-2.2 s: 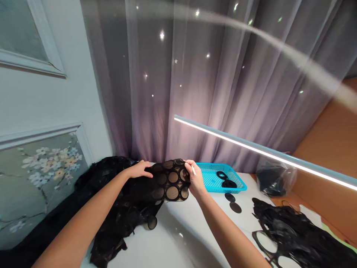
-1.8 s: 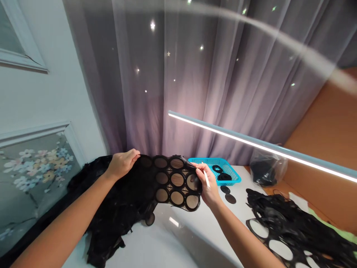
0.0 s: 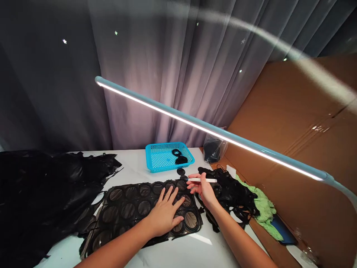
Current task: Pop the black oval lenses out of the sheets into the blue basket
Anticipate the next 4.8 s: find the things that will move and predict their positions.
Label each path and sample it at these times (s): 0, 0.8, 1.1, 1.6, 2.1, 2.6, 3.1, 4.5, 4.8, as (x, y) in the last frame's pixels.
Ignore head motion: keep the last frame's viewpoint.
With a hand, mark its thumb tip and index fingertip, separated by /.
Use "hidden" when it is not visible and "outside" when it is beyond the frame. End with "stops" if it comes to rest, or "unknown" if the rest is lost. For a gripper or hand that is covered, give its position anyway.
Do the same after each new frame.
slim white hand tool: (202, 180) (193, 180) (192, 180) (209, 172) (197, 194) (197, 195) (213, 198) (192, 218) (192, 217)
bunch of thin black oval pieces: hidden hidden hidden (201, 174) (201, 181) (201, 189) (201, 198) hidden hidden
left hand: (182, 218)/(186, 199) (181, 218)/(183, 194) (182, 218)/(184, 195) (182, 218)/(183, 195) (178, 227)/(187, 209) (178, 225)/(188, 209) (179, 233)/(189, 220) (167, 252)/(180, 232) (164, 256)/(179, 235)
right hand: (202, 173)/(190, 178) (183, 185)/(185, 187) (183, 186)/(186, 188) (201, 170)/(200, 173) (189, 200)/(190, 203) (188, 203)/(190, 204) (203, 194)/(201, 196) (182, 221)/(180, 224) (181, 227)/(184, 232)

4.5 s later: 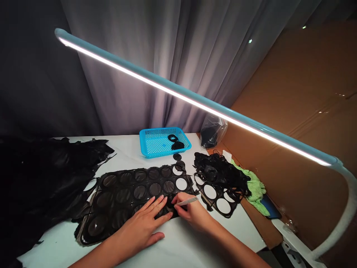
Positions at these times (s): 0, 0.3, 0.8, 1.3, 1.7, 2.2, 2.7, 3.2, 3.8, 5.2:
slim white hand tool: (186, 202) (187, 201) (184, 228) (181, 182) (180, 182) (191, 168) (175, 169) (175, 168) (175, 169) (163, 172)
left hand: (162, 232)/(175, 215) (159, 236)/(173, 217) (159, 235)/(173, 217) (161, 214)/(168, 195) (161, 216)/(169, 198) (162, 217)/(170, 198) (162, 197)/(166, 180) (162, 197)/(167, 181) unknown
right hand: (177, 205)/(175, 208) (176, 210)/(178, 214) (176, 212)/(176, 215) (171, 189)/(173, 192) (170, 191)/(175, 193) (185, 169)/(183, 173) (168, 175)/(172, 177) (167, 175)/(171, 177) (167, 175)/(170, 176) (154, 179)/(156, 181)

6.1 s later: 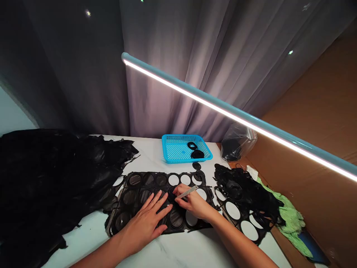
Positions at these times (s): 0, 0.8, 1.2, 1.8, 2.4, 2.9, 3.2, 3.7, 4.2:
slim white hand tool: (186, 193) (205, 180) (190, 215) (189, 240) (173, 216) (172, 218) (170, 236) (171, 196) (171, 196)
bunch of thin black oval pieces: (192, 171) (194, 178) hidden hidden hidden hidden hidden hidden hidden
left hand: (164, 225)/(174, 207) (164, 225)/(174, 209) (161, 252)/(176, 232) (161, 250)/(176, 233) (146, 262)/(158, 236) (145, 262)/(159, 237) (143, 260)/(158, 237) (153, 228)/(161, 208) (151, 229)/(160, 210)
right hand: (175, 201)/(176, 203) (198, 178)/(193, 179) (179, 225)/(178, 226) (178, 230)/(177, 234) (162, 226)/(159, 227) (161, 231)/(163, 233) (165, 219)/(163, 222) (162, 203)/(162, 206) (161, 206)/(163, 208)

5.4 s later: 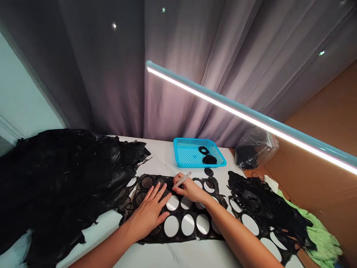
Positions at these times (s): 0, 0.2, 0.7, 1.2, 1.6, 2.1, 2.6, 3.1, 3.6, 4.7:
slim white hand tool: (182, 180) (182, 180) (176, 199) (209, 199) (246, 200) (192, 215) (190, 200) (186, 198) (186, 198) (183, 211)
left hand: (168, 211)/(174, 195) (167, 211)/(174, 194) (168, 211)/(174, 194) (169, 207)/(172, 188) (167, 221)/(177, 204) (163, 221)/(173, 206) (165, 208)/(168, 210) stops

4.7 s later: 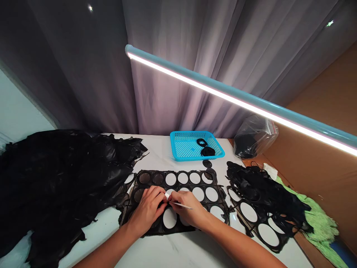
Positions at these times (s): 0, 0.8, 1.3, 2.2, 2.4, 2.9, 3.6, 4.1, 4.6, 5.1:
slim white hand tool: (181, 205) (175, 180) (166, 176) (160, 162) (151, 174) (149, 175) (149, 175) (166, 155) (149, 195) (148, 195)
left hand: (162, 202)/(166, 204) (175, 227)/(179, 206) (156, 213)/(159, 192) (155, 213)/(154, 192) (152, 214)/(147, 193) (152, 215)/(148, 195) (152, 216)/(147, 195) (149, 218)/(147, 196) (136, 237)/(138, 214) (136, 236)/(138, 215)
right hand: (172, 203)/(171, 206) (162, 183)/(165, 185) (158, 185)/(160, 185) (159, 162)/(158, 164) (144, 181)/(147, 183) (141, 186)/(144, 185) (141, 186)/(144, 186) (158, 158)/(155, 161) (139, 207)/(141, 209) (138, 208)/(140, 209)

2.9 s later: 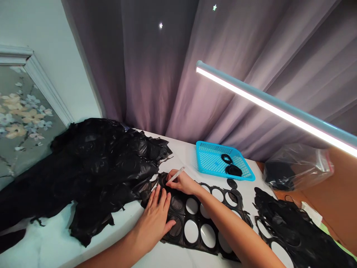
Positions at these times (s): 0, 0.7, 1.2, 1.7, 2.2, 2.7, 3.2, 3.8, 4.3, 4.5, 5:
black sheet with oval cutouts: (192, 209) (192, 209) (192, 209) (192, 209) (192, 209) (192, 209) (192, 209) (192, 209) (192, 209) (195, 209) (197, 215)
slim white hand tool: (176, 176) (175, 176) (195, 160) (175, 196) (174, 195) (168, 217) (190, 201) (191, 200) (201, 194) (205, 192) (197, 227)
left hand: (173, 217)/(170, 195) (172, 218)/(170, 195) (170, 219)/(170, 195) (158, 234)/(162, 212) (157, 233)/(162, 212) (158, 234)/(162, 214) (167, 236)/(174, 215) (168, 250)/(180, 225) (169, 250)/(182, 227) (164, 259)/(181, 237) (162, 267)/(176, 242)
right hand: (167, 185)/(170, 185) (167, 185)/(169, 185) (187, 161)/(184, 163) (165, 205)/(167, 208) (163, 205)/(166, 207) (163, 205)/(163, 210) (182, 202)/(180, 205) (179, 206)/(182, 209) (186, 194)/(184, 198) (199, 184)/(196, 187) (187, 220)/(184, 223)

